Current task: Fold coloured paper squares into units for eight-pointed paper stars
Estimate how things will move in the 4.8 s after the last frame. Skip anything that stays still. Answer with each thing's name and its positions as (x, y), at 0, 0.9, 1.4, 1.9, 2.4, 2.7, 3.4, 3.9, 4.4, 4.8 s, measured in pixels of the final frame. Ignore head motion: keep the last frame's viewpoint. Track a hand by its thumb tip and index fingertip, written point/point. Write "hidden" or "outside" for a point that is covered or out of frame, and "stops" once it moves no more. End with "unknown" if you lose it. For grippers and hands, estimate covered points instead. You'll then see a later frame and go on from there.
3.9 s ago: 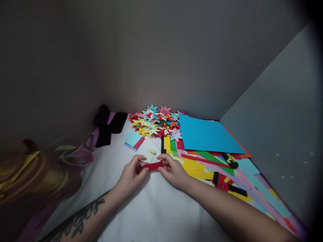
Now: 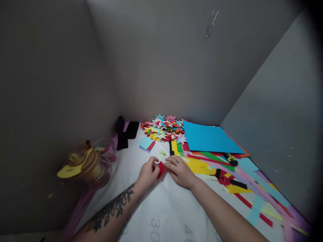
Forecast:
red paper square: (161, 169) (158, 179) (157, 177) (158, 175) (159, 176) (158, 176) (156, 174) (157, 175) (155, 172) (155, 170)
left hand: (158, 167)/(159, 163) (158, 174)/(158, 167) (150, 179)/(153, 172) (155, 185)/(162, 184) (152, 187)/(160, 187) (152, 189)/(161, 188) (155, 189)/(163, 186) (156, 191)/(160, 188) (156, 190)/(160, 182) (153, 181)/(157, 180)
right hand: (170, 170)/(163, 166) (164, 183)/(163, 186) (166, 178)/(161, 179) (166, 181)/(160, 182) (165, 181)/(162, 183) (165, 176)/(164, 179) (163, 174)/(163, 177) (161, 176)/(162, 175) (168, 175)/(161, 175) (163, 181)/(156, 179)

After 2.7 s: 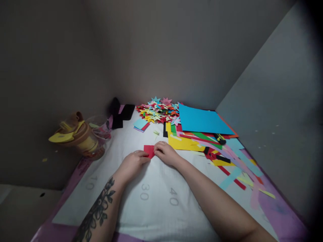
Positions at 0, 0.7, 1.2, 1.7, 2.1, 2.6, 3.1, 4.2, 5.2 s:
left hand: (143, 161)/(152, 161) (146, 161)/(153, 159) (147, 163)/(151, 161) (147, 162)/(152, 156) (144, 154)/(148, 154) (144, 153)/(147, 152) (143, 153)/(144, 155) (140, 152)/(139, 156) (139, 152)/(138, 153)
right hand: (156, 151)/(155, 154) (155, 150)/(154, 152) (153, 152)/(153, 150) (159, 150)/(152, 150) (154, 155)/(148, 153) (152, 155)/(146, 151) (153, 157)/(147, 155) (151, 162)/(144, 160) (147, 166)/(141, 158)

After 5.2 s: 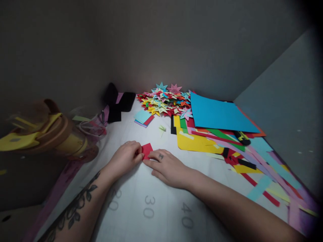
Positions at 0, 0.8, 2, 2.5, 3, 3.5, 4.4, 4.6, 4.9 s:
red paper square: (147, 150) (144, 150) (148, 143) (157, 154) (153, 146) (152, 152) (153, 154) stops
left hand: (141, 154)/(140, 156) (135, 153)/(139, 153) (141, 138)/(136, 136) (153, 147)/(149, 143) (147, 148)/(140, 146) (147, 155)/(143, 149) (149, 168)/(159, 167) (150, 169)/(157, 170) (150, 170)/(157, 171)
right hand: (151, 173)/(143, 162) (155, 165)/(147, 159) (125, 199)/(126, 192) outside/(119, 236) (155, 153)/(159, 139) (153, 162)/(152, 148) (161, 157)/(159, 161) (161, 155)/(159, 159) (160, 151)/(160, 155)

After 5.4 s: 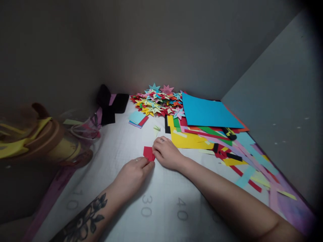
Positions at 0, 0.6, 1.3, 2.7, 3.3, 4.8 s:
red paper square: (149, 154) (148, 154) (147, 153) (148, 153) (145, 161) (147, 159)
left hand: (146, 170)/(153, 166) (146, 173)/(151, 169) (147, 173)/(151, 165) (142, 159)/(147, 158) (143, 161)/(142, 165) (142, 157)/(141, 162)
right hand: (154, 151)/(154, 153) (153, 151)/(153, 152) (160, 152)/(153, 152) (157, 159)/(147, 160) (153, 163)/(142, 156) (154, 171)/(151, 174)

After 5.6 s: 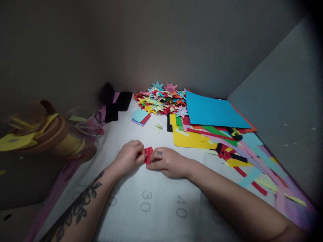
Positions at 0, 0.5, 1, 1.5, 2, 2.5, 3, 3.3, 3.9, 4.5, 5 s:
red paper square: (148, 155) (149, 154) (148, 155) (146, 156) (147, 157) (148, 158) stops
left hand: (143, 154)/(143, 157) (144, 154)/(143, 157) (144, 154)/(143, 157) (140, 149)/(138, 148) (145, 159)/(146, 161) (144, 159)/(147, 160) (146, 166)/(147, 157) (147, 167)/(145, 161) (146, 164)/(148, 164) (142, 179)/(147, 174) (139, 185)/(145, 178)
right hand: (153, 168)/(148, 170) (155, 167)/(149, 170) (155, 168)/(149, 171) (156, 172)/(152, 177) (157, 164)/(150, 168) (154, 156)/(147, 158) (150, 156)/(149, 158) (149, 153)/(149, 156) (149, 152)/(150, 153) (151, 155)/(146, 160) (151, 156)/(148, 157)

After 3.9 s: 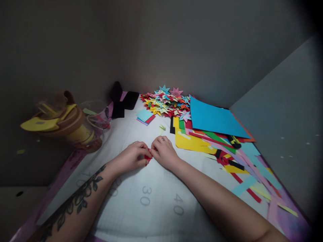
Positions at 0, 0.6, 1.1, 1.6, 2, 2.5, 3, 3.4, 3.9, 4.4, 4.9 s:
red paper square: (148, 159) (148, 157) (148, 156) (148, 155) (147, 155) (146, 155) (145, 142) (157, 137) (159, 136) (156, 137) (161, 149)
left hand: (148, 160)/(150, 161) (144, 174)/(148, 169) (141, 179)/(146, 173) (141, 178)/(147, 172) (143, 150)/(148, 147) (143, 149)/(148, 149) (139, 143)/(140, 146) (155, 140)/(150, 133) (164, 140)/(159, 136) (161, 139)/(159, 140) (156, 145)/(162, 146)
right hand: (151, 150)/(152, 151) (153, 153)/(148, 157) (154, 153)/(150, 155) (159, 153)/(152, 154) (155, 161)/(149, 164) (152, 163)/(146, 163) (154, 153)/(152, 146) (160, 142)/(162, 135) (164, 141)/(165, 135) (164, 142)/(164, 137) (170, 145)/(162, 143)

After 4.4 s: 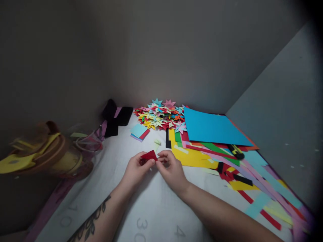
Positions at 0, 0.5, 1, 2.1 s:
red paper square: (150, 157) (155, 172) (154, 173) (151, 157)
left hand: (155, 159)/(153, 160) (150, 167)/(156, 168) (149, 166)/(155, 168) (155, 162)/(152, 161)
right hand: (159, 162)/(159, 156) (165, 165)/(155, 165) (163, 167)/(154, 166) (158, 161)/(158, 162)

